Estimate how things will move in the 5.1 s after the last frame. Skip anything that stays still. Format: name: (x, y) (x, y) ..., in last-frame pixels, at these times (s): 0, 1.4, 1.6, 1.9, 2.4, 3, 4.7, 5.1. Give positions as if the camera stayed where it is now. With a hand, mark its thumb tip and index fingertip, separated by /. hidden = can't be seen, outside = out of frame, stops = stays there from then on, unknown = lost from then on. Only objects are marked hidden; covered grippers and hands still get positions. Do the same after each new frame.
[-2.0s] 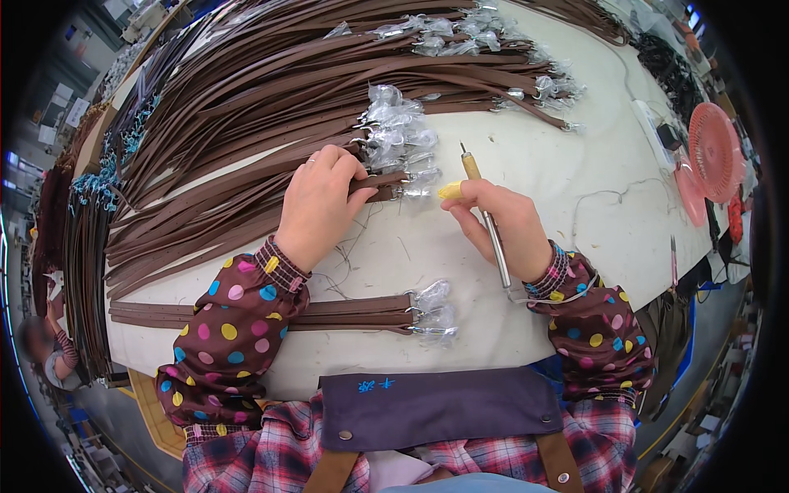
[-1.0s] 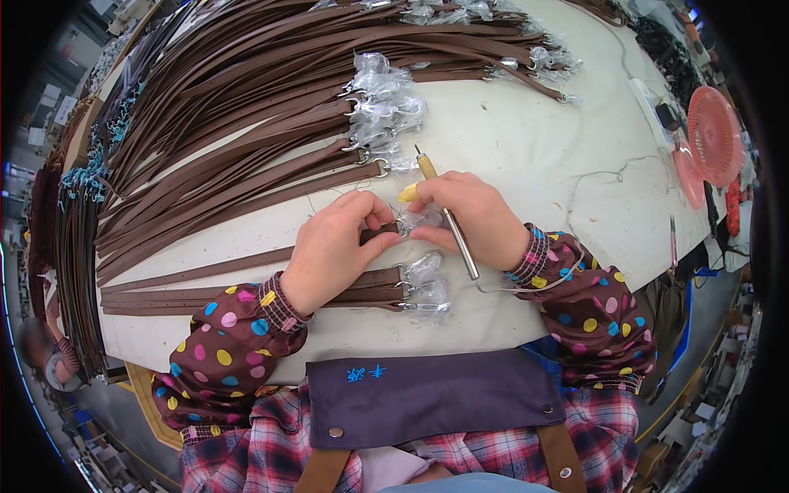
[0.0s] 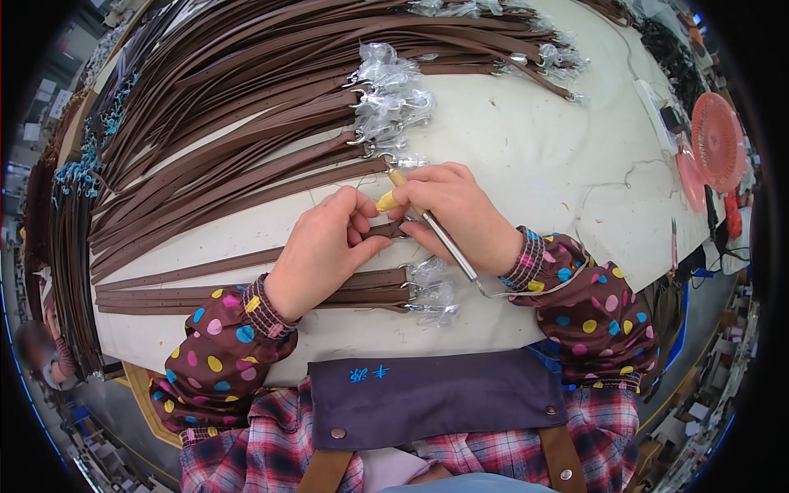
corded heat pen with silver handle: (433, 223) (459, 198) stops
left hand: (383, 246)/(367, 217) (382, 224)/(367, 225) (382, 222)/(368, 225) (382, 222)/(368, 225) (382, 222)/(368, 225) (381, 220)/(366, 222) stops
right hand: (410, 224)/(392, 207) (402, 223)/(420, 209) (402, 224)/(422, 208) (402, 224)/(422, 208) (402, 224)/(422, 208) (402, 221)/(423, 206) stops

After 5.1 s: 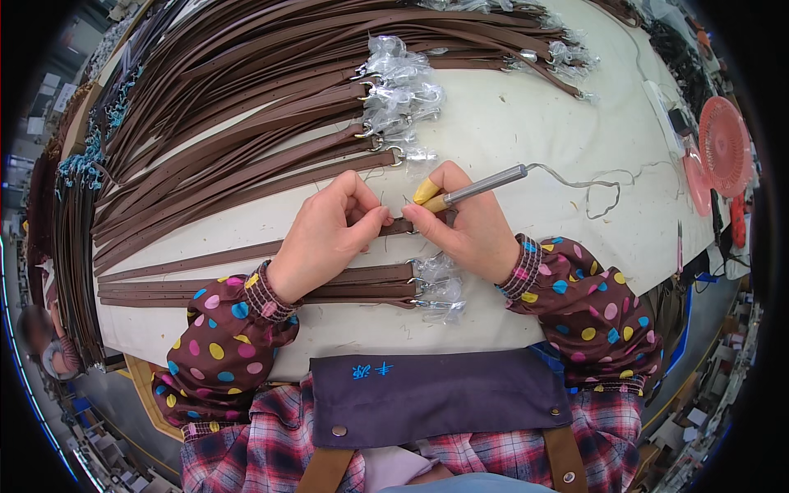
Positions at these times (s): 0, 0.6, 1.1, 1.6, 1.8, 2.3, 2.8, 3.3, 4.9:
corded heat pen with silver handle: (466, 192) (460, 224) (462, 218) (489, 209) (480, 196) (467, 199) (466, 201) (502, 185) (468, 196)
left hand: (383, 210)/(369, 212) (384, 237)/(372, 211) (371, 215)/(368, 209) (384, 241)/(380, 228) (386, 238)/(376, 229) (384, 229)/(373, 228) (387, 228)/(373, 227) (400, 233)/(396, 214) (381, 205)/(374, 210)
right hand: (407, 213)/(428, 196) (437, 230)/(428, 209) (436, 217)/(430, 202) (433, 211)/(425, 196) (415, 219)/(424, 208) (409, 223)/(429, 207) (408, 224)/(428, 208) (435, 193)/(453, 186) (409, 214)/(429, 202)

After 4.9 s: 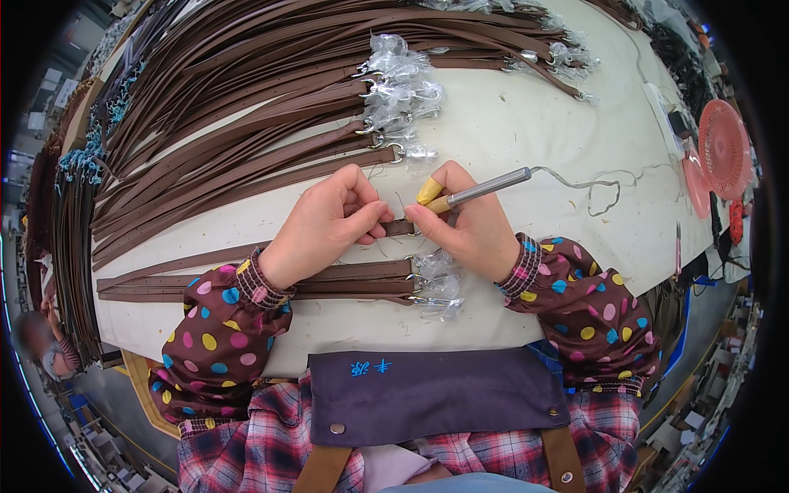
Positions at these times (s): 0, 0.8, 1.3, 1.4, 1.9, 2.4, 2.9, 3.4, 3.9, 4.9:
corded heat pen with silver handle: (469, 194) (458, 235) (458, 231) (457, 227) (482, 207) (476, 195) (472, 198) (471, 198) (471, 197) (487, 193)
left hand: (381, 202)/(374, 207) (393, 241)/(373, 222) (384, 233)/(380, 222) (379, 240)/(377, 221) (375, 239)/(395, 218) (377, 240)/(379, 226) (379, 240)/(379, 227) unknown
right hand: (409, 211)/(429, 199) (428, 233)/(424, 217) (427, 232)/(424, 211) (428, 225)/(421, 205) (430, 205)/(424, 183) (417, 207)/(434, 198) (415, 208)/(431, 202) (415, 208)/(431, 202) (415, 208)/(432, 204) (429, 201)/(444, 194)

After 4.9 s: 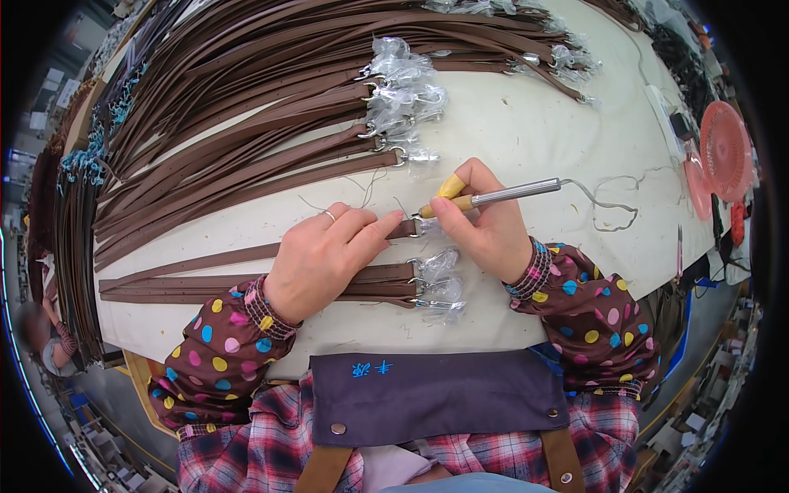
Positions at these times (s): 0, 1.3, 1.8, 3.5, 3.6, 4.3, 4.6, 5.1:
corded heat pen with silver handle: (488, 197) (485, 204) (476, 202) (470, 204) (470, 204) (471, 221) (455, 222) (455, 218)
left hand: (376, 245)/(389, 223) (375, 240)/(379, 222) (380, 244)/(373, 226) (379, 243)/(371, 227) (379, 243)/(371, 227) (377, 240)/(372, 221) (385, 230)/(383, 217) (381, 220)/(387, 214)
right hand: (431, 205)/(445, 198) (427, 211)/(428, 189) (420, 219)/(434, 205) (419, 222)/(434, 204) (420, 222)/(434, 205) (434, 217)/(433, 197) (427, 225)/(418, 201) (424, 222)/(417, 197)

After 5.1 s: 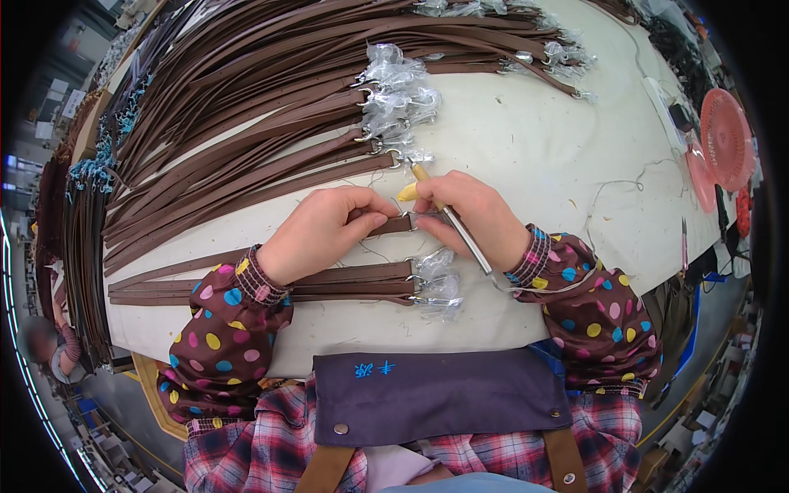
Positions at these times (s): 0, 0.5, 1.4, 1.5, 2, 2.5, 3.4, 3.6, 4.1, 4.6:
corded heat pen with silver handle: (452, 217) (449, 222) (479, 198) (476, 199) (456, 205) (455, 208) (466, 191) (463, 193) (473, 189) (454, 202)
brown strap with wrapped metal clasp: (244, 254) (250, 242) (204, 267) stops
brown strap with wrapped metal clasp: (259, 195) (259, 195) (259, 195) (241, 216) (250, 237) (256, 237) (254, 233) (256, 235) stops
left hand: (381, 220)/(387, 215) (378, 230)/(376, 212) (348, 192)/(347, 167) (351, 199)/(345, 180) (385, 221)/(385, 194) (370, 197)/(366, 193) (379, 213)/(384, 189) (384, 224)/(391, 209) (368, 228)/(385, 219) (393, 228)/(394, 188)
right hand: (423, 222)/(414, 197) (430, 223)/(418, 200) (445, 192)/(440, 173) (444, 195)/(442, 173) (429, 214)/(420, 188) (430, 212)/(424, 192) (429, 194)/(432, 168) (429, 197)/(431, 171) (429, 187)/(432, 162) (429, 210)/(425, 185)

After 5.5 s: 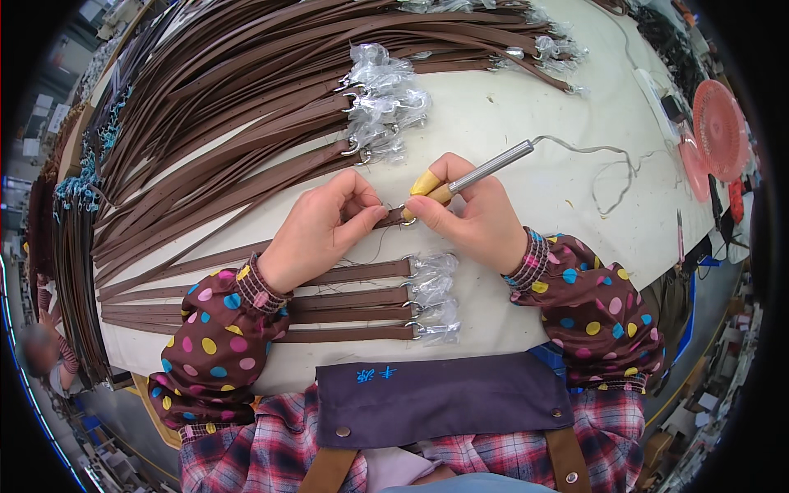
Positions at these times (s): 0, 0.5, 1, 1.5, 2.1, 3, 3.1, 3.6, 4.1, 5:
corded heat pen with silver handle: (469, 179) (466, 179) (465, 180) (463, 181) (465, 183) (466, 189) (465, 189) (469, 188) (464, 191) (455, 226)
left hand: (381, 214)/(368, 208) (382, 210)/(366, 202) (382, 207)/(366, 192) (382, 207)/(365, 195) (382, 208)/(365, 196) (381, 210)/(367, 198) (381, 210)/(367, 198) (381, 210)/(365, 199) (380, 209)/(366, 200) (374, 246)/(363, 216)
right hand: (410, 204)/(420, 192) (408, 199)/(430, 186) (405, 202)/(429, 187) (405, 202)/(429, 188) (406, 202)/(430, 188) (411, 212)/(428, 198) (411, 212)/(428, 198) (412, 210)/(430, 196) (405, 211)/(427, 198) (428, 225)/(423, 211)

